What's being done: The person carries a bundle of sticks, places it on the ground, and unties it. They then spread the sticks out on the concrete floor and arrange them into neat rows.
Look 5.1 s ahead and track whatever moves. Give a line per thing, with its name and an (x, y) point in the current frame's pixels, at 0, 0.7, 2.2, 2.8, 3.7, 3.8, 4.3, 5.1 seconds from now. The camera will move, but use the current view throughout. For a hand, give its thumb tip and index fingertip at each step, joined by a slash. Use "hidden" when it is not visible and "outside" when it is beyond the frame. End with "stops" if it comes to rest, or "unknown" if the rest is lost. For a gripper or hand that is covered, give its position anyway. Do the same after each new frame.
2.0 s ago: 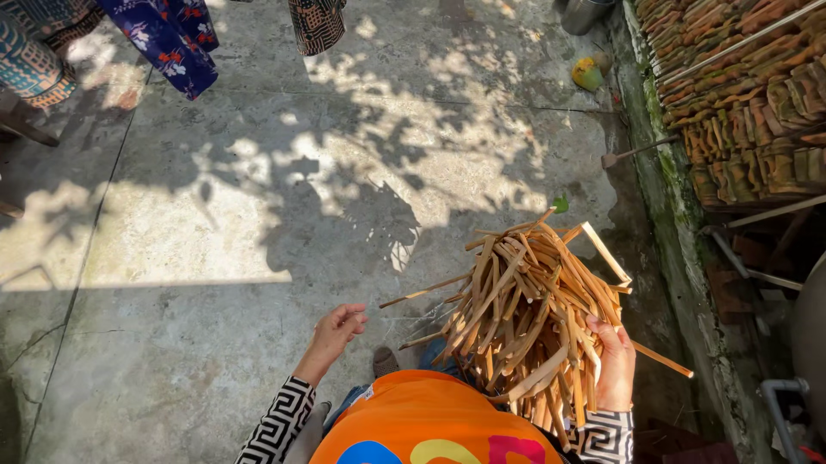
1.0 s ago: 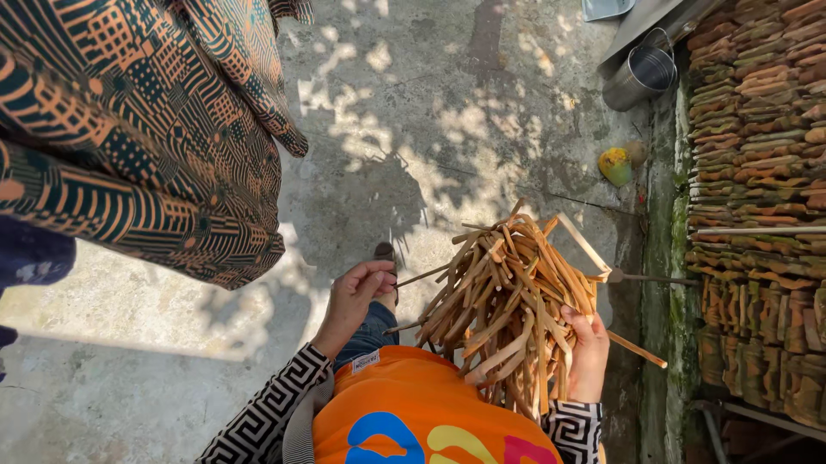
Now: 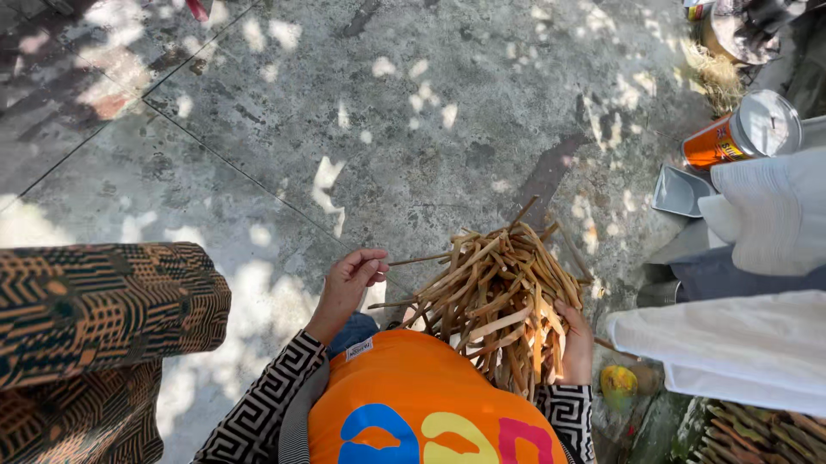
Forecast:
bundle of dried stalks: (480, 296) (490, 188) outside (464, 3) (464, 3) (464, 3) outside outside
bundle of dried stalks: (529, 294) (533, 189) outside (497, 2) stops
left hand: (373, 263)/(384, 257) (380, 102)/(388, 101) outside outside (468, 3)/(469, 8) (464, 12)/(465, 16) (475, 20)/(475, 24) outside
right hand: (563, 304)/(552, 297) (567, 113)/(557, 115) outside outside (496, 3)/(491, 10) (491, 14)/(490, 22) (464, 37)/(481, 35) outside

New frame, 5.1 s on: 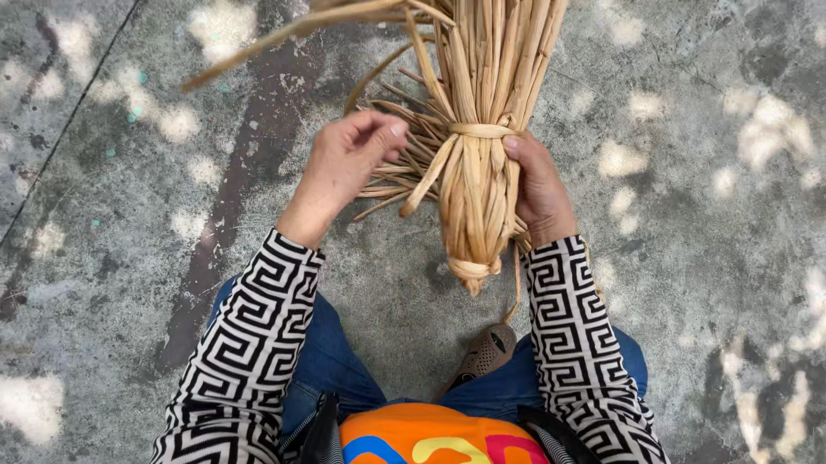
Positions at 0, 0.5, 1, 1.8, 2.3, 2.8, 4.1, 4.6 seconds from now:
bundle of dried stalks: (484, 116) (454, 131) (397, 106) (374, 100) (328, 86) (330, 87) (406, 97) (390, 80)
short dried fiber tie strip: (472, 268) (478, 235) (445, 189) (420, 184) (444, 231) (466, 211) hidden hidden
long dried fiber binding strip: (480, 130) (440, 70) (347, 48) hidden hidden hidden (407, 165) (406, 144)
left hand: (397, 132)/(402, 126) (416, 128)/(435, 108) (365, 95)/(359, 64) (330, 83)/(327, 50) (262, 52)/(261, 27) (267, 67)/(239, 21) (401, 115)/(425, 111) (394, 90)/(406, 77)
right hand: (507, 137)/(486, 120) (520, 138)/(507, 98) (431, 202)/(448, 179) (422, 199)/(426, 175) (452, 252)/(457, 250) (454, 190)/(428, 174) (424, 170)/(425, 150) (418, 166)/(421, 143)

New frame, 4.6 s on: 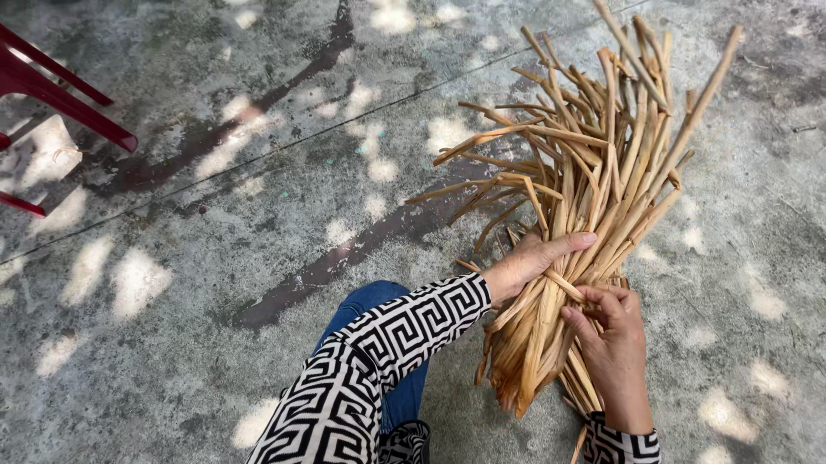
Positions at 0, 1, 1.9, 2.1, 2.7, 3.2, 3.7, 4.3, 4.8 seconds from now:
bundle of dried stalks: (574, 232) (553, 225) (431, 187) (395, 219) (404, 248) (407, 249) (411, 254) (395, 267) (391, 258)
long dried fiber binding strip: (565, 286) (593, 272) (486, 190) (435, 240) (417, 255) (402, 255) (383, 257) (366, 281) (359, 261)
left hand: (588, 242)/(589, 238) (568, 229)/(561, 208) (440, 147)/(409, 141) (401, 241)/(383, 241) (411, 273)/(370, 263) (408, 271)/(406, 272) (389, 278)/(386, 280) (340, 293)/(342, 289) (393, 272)/(398, 248)
right hand: (566, 310)/(579, 293) (614, 306)/(612, 304) (573, 318)/(569, 306) (544, 343)/(539, 334) (476, 372)/(477, 363) (427, 311)/(451, 295) (478, 298)/(493, 280) (476, 342)/(484, 328) (473, 346)/(482, 331)

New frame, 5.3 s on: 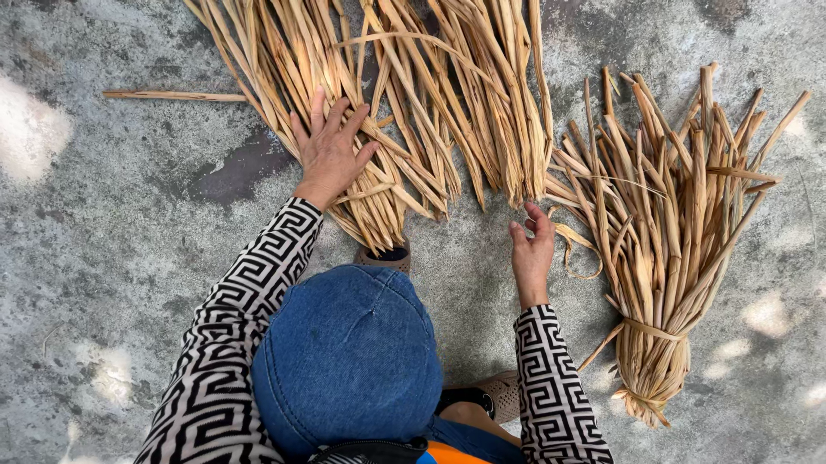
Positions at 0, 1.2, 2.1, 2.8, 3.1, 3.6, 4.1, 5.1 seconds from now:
bundle of dried stalks: (368, 103) (394, 95) (375, 72) stops
handful of dried stalks: hidden hidden (496, 77) outside (592, 27) (600, 64) stops
left hand: (379, 146)/(366, 110) (433, 150)/(426, 110) (437, 177)/(468, 140) (439, 174)/(468, 143) (437, 175)/(467, 144) (435, 177)/(462, 143) (433, 164)/(461, 135) (427, 154)/(444, 137)
right hand: (511, 223)/(525, 205) (474, 186)/(497, 159) (478, 161)/(485, 152) (615, 36)/(639, 10) (566, 111)/(581, 87) (540, 131)/(560, 109) (458, 164)/(485, 139) (530, 131)/(561, 105)

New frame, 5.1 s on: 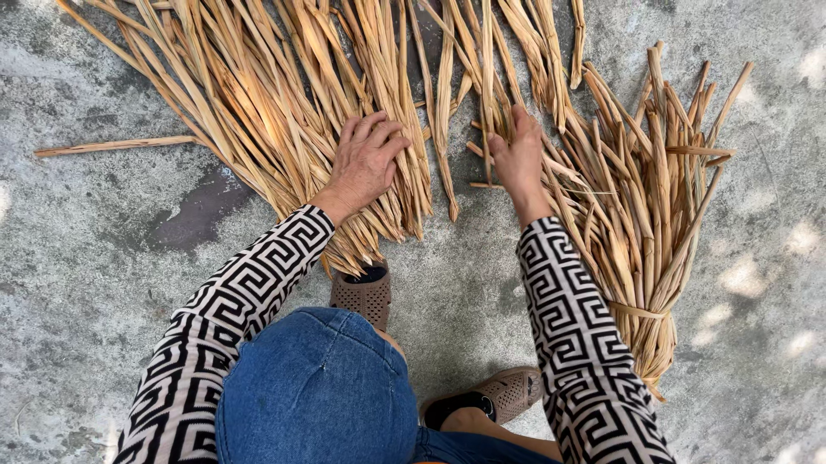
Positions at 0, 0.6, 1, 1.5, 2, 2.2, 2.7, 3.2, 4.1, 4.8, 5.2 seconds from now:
few loose dried stalks: (441, 103) (441, 103) (431, 93) (443, 61) (492, 105) (480, 112) (451, 132) (594, 172) (693, 105) (465, 118) (499, 116)
left hand: (391, 164)/(406, 145) (390, 141)/(407, 137) (450, 124)/(426, 104) (444, 99)/(435, 102) (441, 149)/(421, 132) (432, 145)/(431, 141) (437, 170)/(423, 140) (425, 153)/(421, 119) (427, 10)/outside (467, 172)/(467, 180) (459, 196)/(454, 198)
right hand: (491, 128)/(517, 99) (487, 136)/(491, 117) (480, 140)/(494, 107) (479, 158)/(485, 136) (490, 149)/(489, 133) (484, 134)/(480, 117) (443, 228)/(458, 222) (616, 247)/(599, 224) (675, 121)/(662, 76) (479, 180)/(467, 190) (495, 159)/(482, 159)

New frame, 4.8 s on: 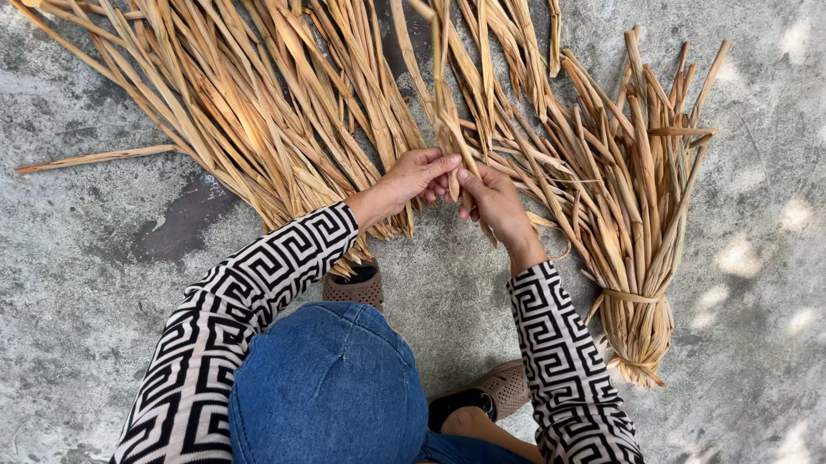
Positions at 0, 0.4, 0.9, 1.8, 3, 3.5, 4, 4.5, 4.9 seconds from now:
bundle of dried stalks: (277, 116) (277, 116) (277, 116) (277, 116) (277, 116) (277, 116) (277, 116) (305, 135) (300, 140)
few loose dried stalks: (447, 110) (480, 105) (478, 84) (443, 72) stops
left hand: (454, 164)/(454, 173) (448, 189)/(443, 192) (418, 170)/(433, 139) (400, 176)/(400, 133) (381, 314)/(381, 283) (368, 386)/(376, 351) (234, 207)/(211, 179) (276, 177)/(259, 180) (301, 179)/(283, 169)
right hand: (466, 172)/(455, 183) (480, 149)/(468, 150) (475, 138)/(469, 126) (457, 164)/(466, 137) (371, 176)/(365, 128) (381, 182)/(369, 128) (375, 185)/(373, 130) (361, 156)/(385, 104) (328, 197)/(335, 158)

